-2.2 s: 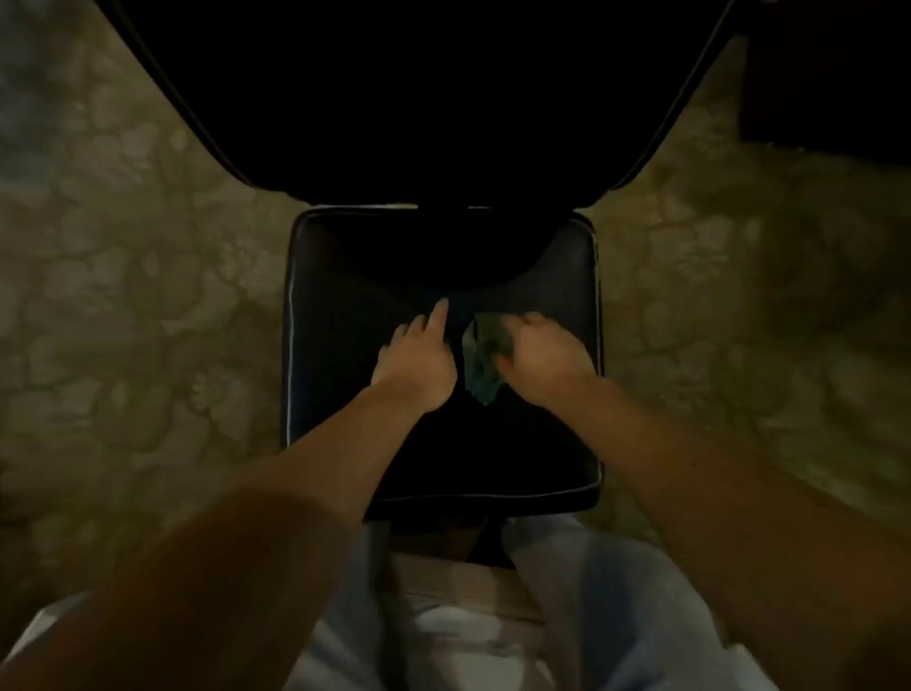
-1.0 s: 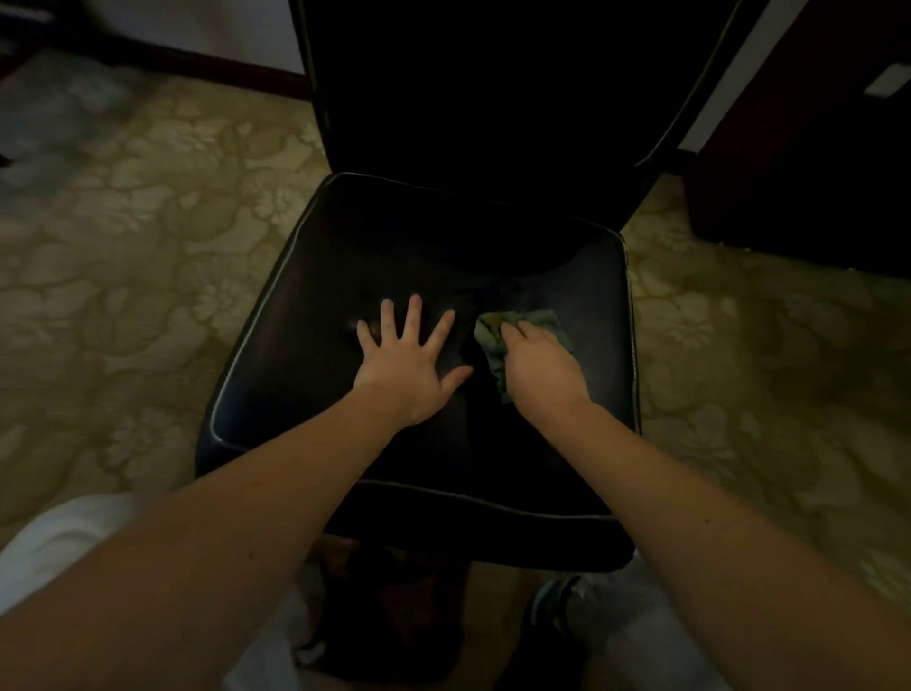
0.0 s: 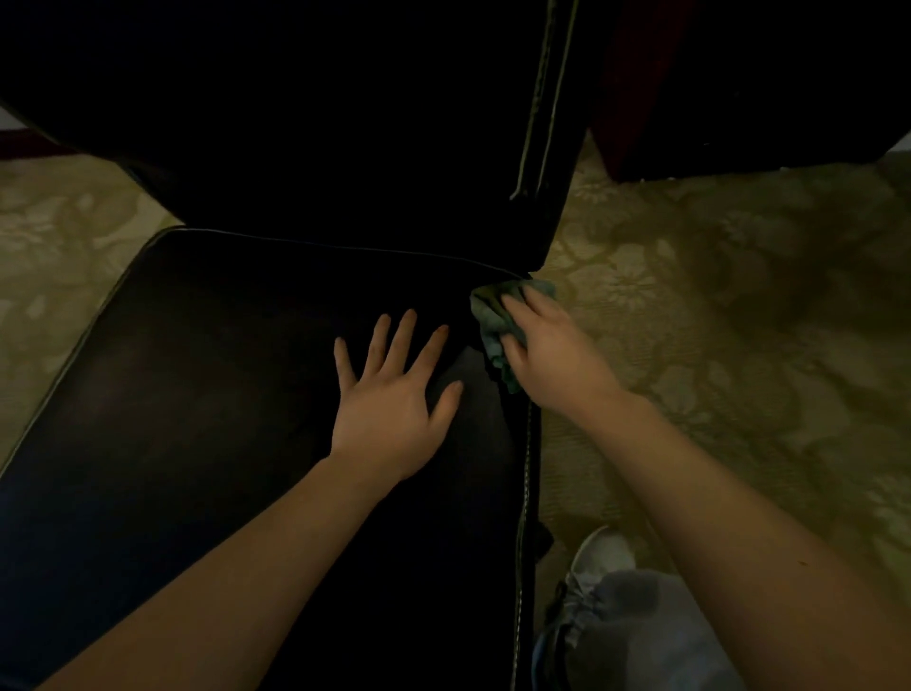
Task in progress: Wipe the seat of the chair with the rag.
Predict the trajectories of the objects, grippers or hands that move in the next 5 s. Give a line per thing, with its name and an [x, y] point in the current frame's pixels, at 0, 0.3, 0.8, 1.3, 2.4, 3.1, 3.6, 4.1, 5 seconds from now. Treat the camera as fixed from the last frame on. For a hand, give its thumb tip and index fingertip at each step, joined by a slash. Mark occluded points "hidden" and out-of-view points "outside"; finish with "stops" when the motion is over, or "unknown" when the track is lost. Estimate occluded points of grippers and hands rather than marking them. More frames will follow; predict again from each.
green rag: [503, 322] [502, 343] [507, 345] [512, 337] [508, 368] [501, 361] [497, 370] [491, 356] [482, 343]
black leather swivel chair: [313, 306] [321, 311] [322, 304] [337, 302] [321, 320] [328, 314] [324, 314] [320, 313] [314, 311]
left hand: [456, 378]/[440, 321] [457, 382]/[441, 326] [460, 390]/[443, 327] [464, 390]/[445, 329] [446, 433]/[427, 363] [448, 434]/[427, 364] [450, 430]/[426, 359] [453, 416]/[422, 351] [455, 410]/[421, 344]
right hand: [504, 333]/[507, 291] [503, 352]/[509, 307] [513, 350]/[515, 312] [519, 340]/[520, 305] [514, 378]/[510, 329] [510, 370]/[503, 324] [507, 384]/[500, 335] [488, 375]/[492, 325] [481, 355]/[485, 308]

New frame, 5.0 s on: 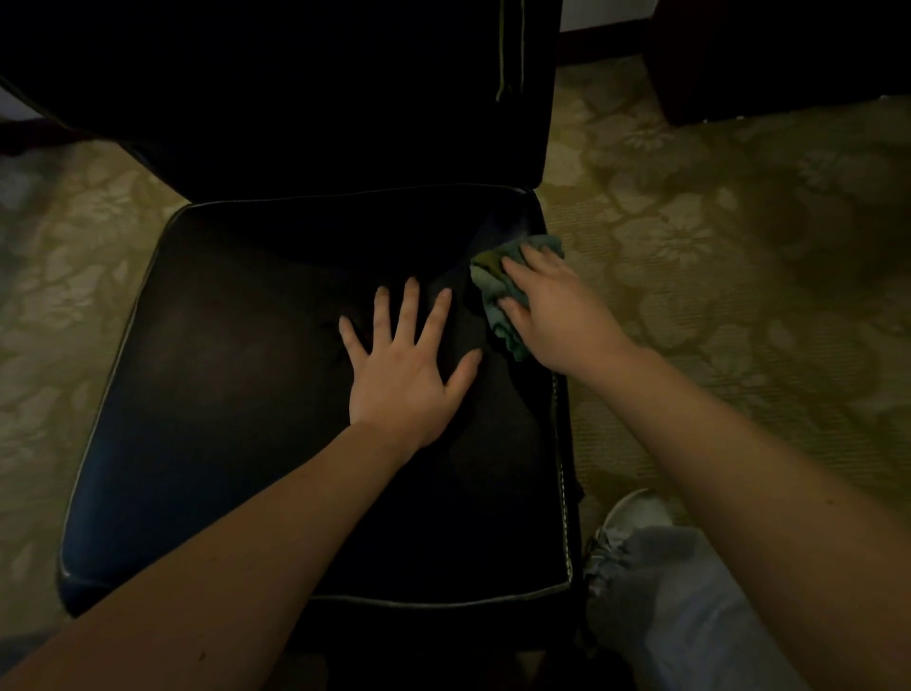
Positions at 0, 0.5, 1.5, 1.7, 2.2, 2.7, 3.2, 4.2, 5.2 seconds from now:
green rag: [504, 285] [505, 289] [510, 309] [513, 295] [516, 301] [515, 310] [514, 322] [506, 326] [508, 334]
black leather swivel chair: [342, 254] [340, 253] [340, 252] [339, 252] [331, 253] [330, 253] [329, 257] [327, 267] [321, 268]
left hand: [474, 348]/[443, 287] [473, 347]/[441, 287] [475, 341]/[440, 282] [475, 340]/[440, 282] [475, 338]/[440, 282] [475, 338]/[440, 282] [474, 339]/[439, 282] [466, 383]/[448, 319] [466, 383]/[447, 318]
right hand: [501, 296]/[508, 251] [503, 301]/[509, 260] [509, 316]/[517, 282] [513, 300]/[517, 267] [519, 301]/[520, 268] [520, 309]/[523, 279] [515, 345]/[530, 284] [505, 344]/[524, 290] [506, 347]/[518, 292]

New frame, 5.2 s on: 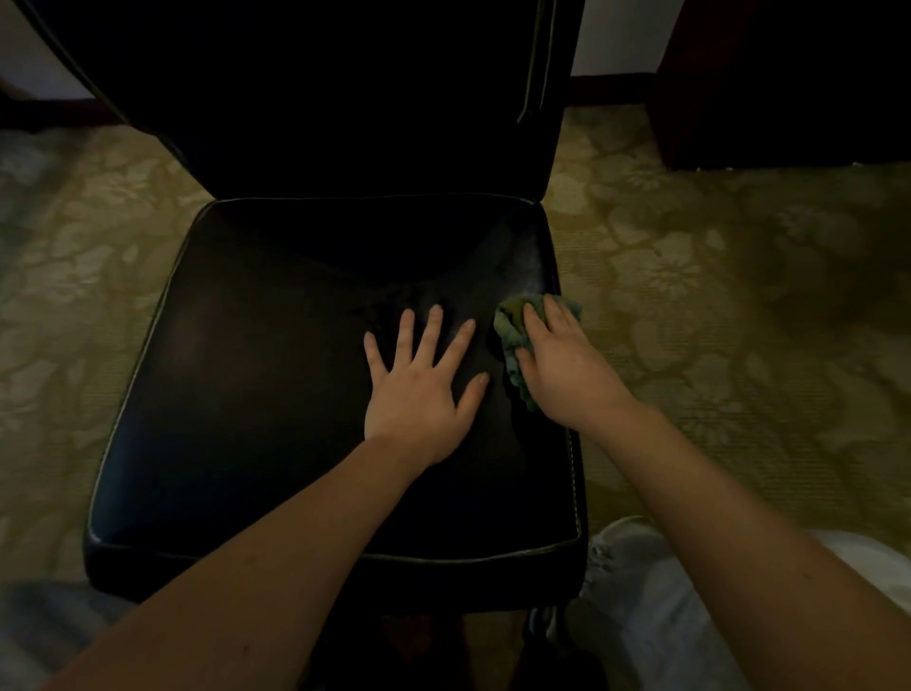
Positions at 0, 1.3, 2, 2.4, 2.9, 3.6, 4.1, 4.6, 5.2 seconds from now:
green rag: [521, 332] [527, 333] [530, 346] [528, 336] [528, 341] [532, 339] [529, 339] [533, 364] [537, 359]
left hand: [482, 371]/[469, 313] [485, 364]/[468, 310] [492, 379]/[478, 323] stops
right hand: [520, 343]/[533, 296] [526, 342]/[541, 296] [533, 358]/[542, 313] [528, 345]/[541, 300] [526, 351]/[543, 305] [518, 361]/[542, 308] [525, 352]/[538, 302] [535, 378]/[543, 327] [537, 372]/[547, 324]

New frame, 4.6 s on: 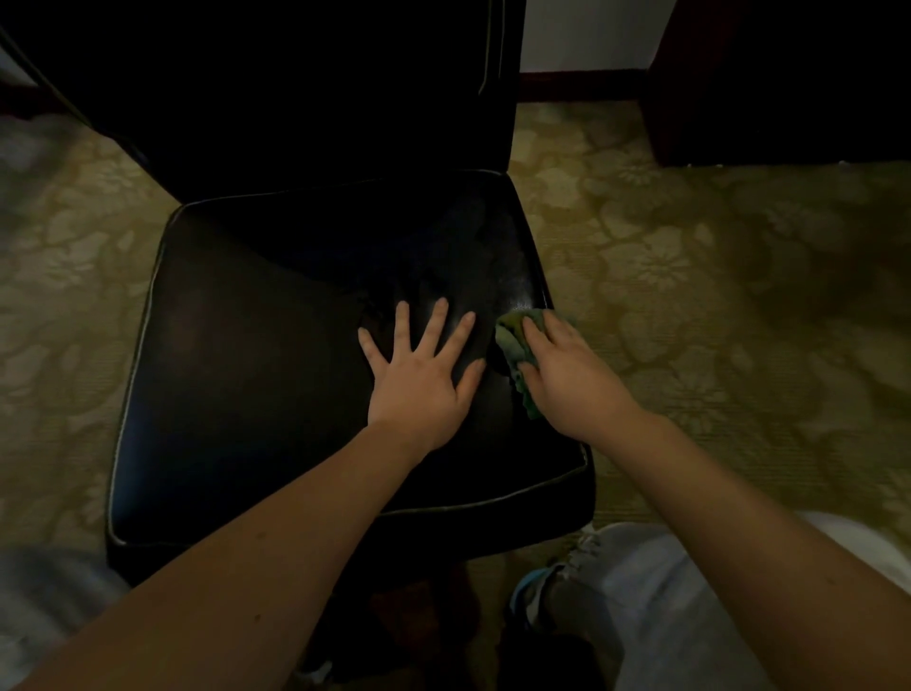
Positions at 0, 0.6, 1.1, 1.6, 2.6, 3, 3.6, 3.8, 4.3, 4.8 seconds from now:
green rag: [520, 345] [523, 340] [525, 348] [526, 348] [526, 366] [525, 348] [526, 363] [528, 376] [536, 361] [538, 344]
left hand: [481, 358]/[469, 306] [481, 355]/[469, 305] [481, 355]/[469, 305] [480, 356]/[469, 305] [481, 382]/[468, 319] [482, 382]/[468, 321] [483, 380]/[469, 319] [483, 380]/[469, 319] [487, 370]/[470, 312] [488, 385]/[479, 323]
right hand: [521, 357]/[529, 309] [522, 352]/[533, 307] [520, 364]/[537, 313] [520, 375]/[539, 319] [530, 382]/[541, 333] [526, 359]/[537, 313] [528, 376]/[538, 325] [532, 390]/[539, 371] [542, 371]/[545, 355] [543, 351]/[546, 334]

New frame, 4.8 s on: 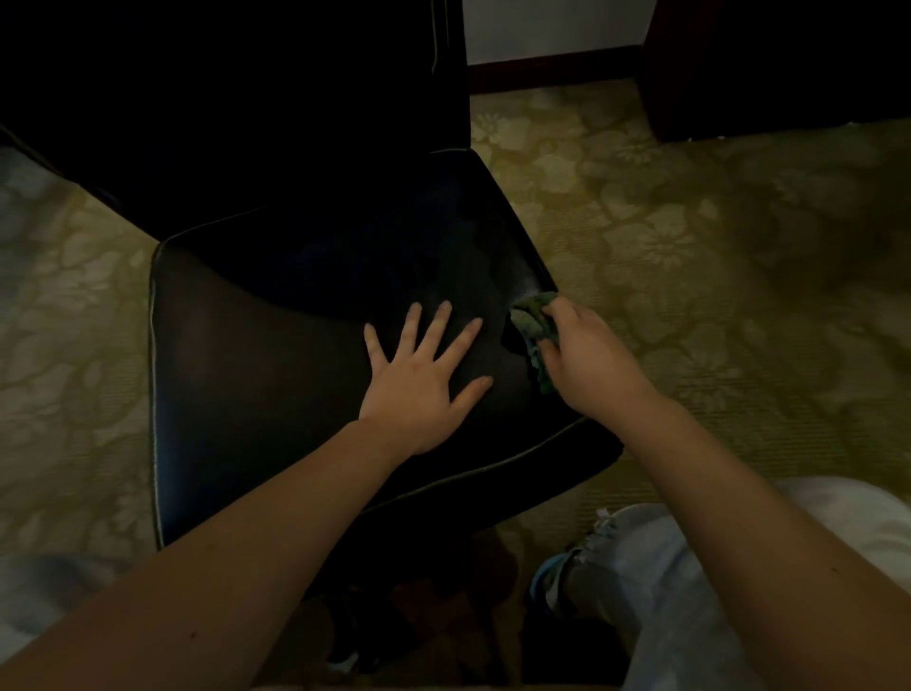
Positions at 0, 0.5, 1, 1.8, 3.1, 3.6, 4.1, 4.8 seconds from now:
green rag: [535, 328] [540, 335] [550, 341] [540, 328] [564, 334] [563, 329] [568, 333] [583, 352]
black leather swivel chair: [330, 246] [330, 247] [323, 252] [321, 252] [318, 255] [313, 259] stops
left hand: [488, 371]/[477, 311] [490, 372]/[477, 312] [493, 365]/[478, 306] [496, 358]/[478, 302] [501, 347]/[479, 293] [505, 348]/[490, 294] [507, 347]/[490, 292] [512, 345]/[491, 290]
right hand: [541, 335]/[543, 317] [545, 343]/[548, 328] [554, 343]/[558, 326] [549, 331]/[555, 310] [569, 341]/[577, 325] [570, 339]/[574, 321] [576, 353]/[578, 324] [575, 381]/[595, 326]

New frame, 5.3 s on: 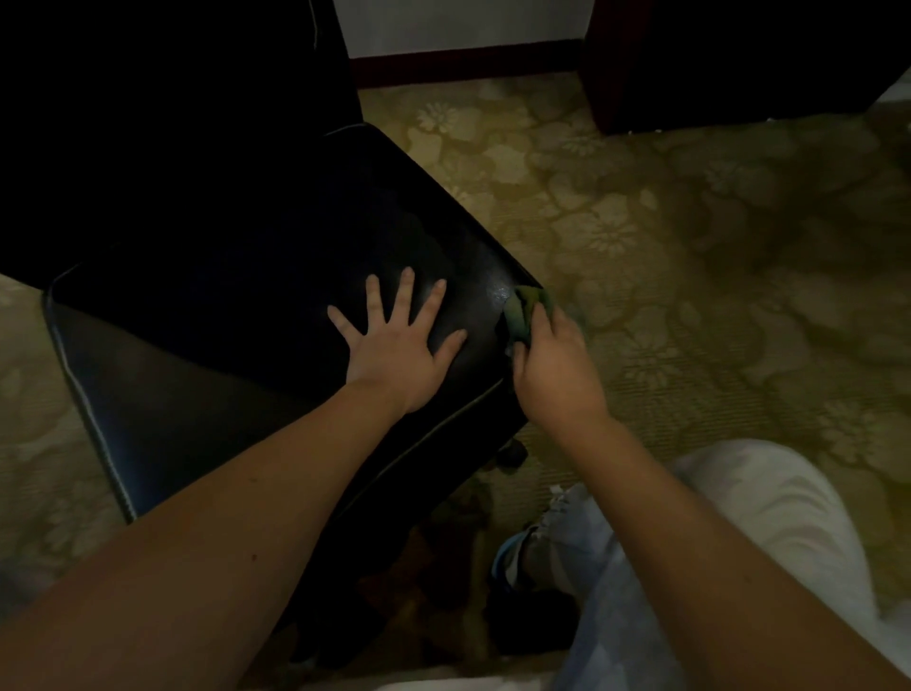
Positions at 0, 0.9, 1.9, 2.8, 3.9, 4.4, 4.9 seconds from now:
green rag: [527, 315] [524, 324] [523, 287] [517, 291] [507, 302] [508, 290] [508, 282]
black leather swivel chair: [242, 249] [243, 251] [230, 254] [233, 258] [210, 264] stops
left hand: [462, 327]/[438, 275] [463, 324]/[438, 273] [437, 357]/[443, 304] [438, 356]/[444, 302] [445, 339]/[445, 286] [449, 324]/[445, 274] [450, 322]/[445, 271]
right hand: [520, 341]/[542, 300] [519, 342]/[533, 302] [516, 308]/[528, 271] [507, 321]/[508, 277] [506, 334]/[496, 294] [505, 319]/[498, 282] [502, 311]/[498, 273]

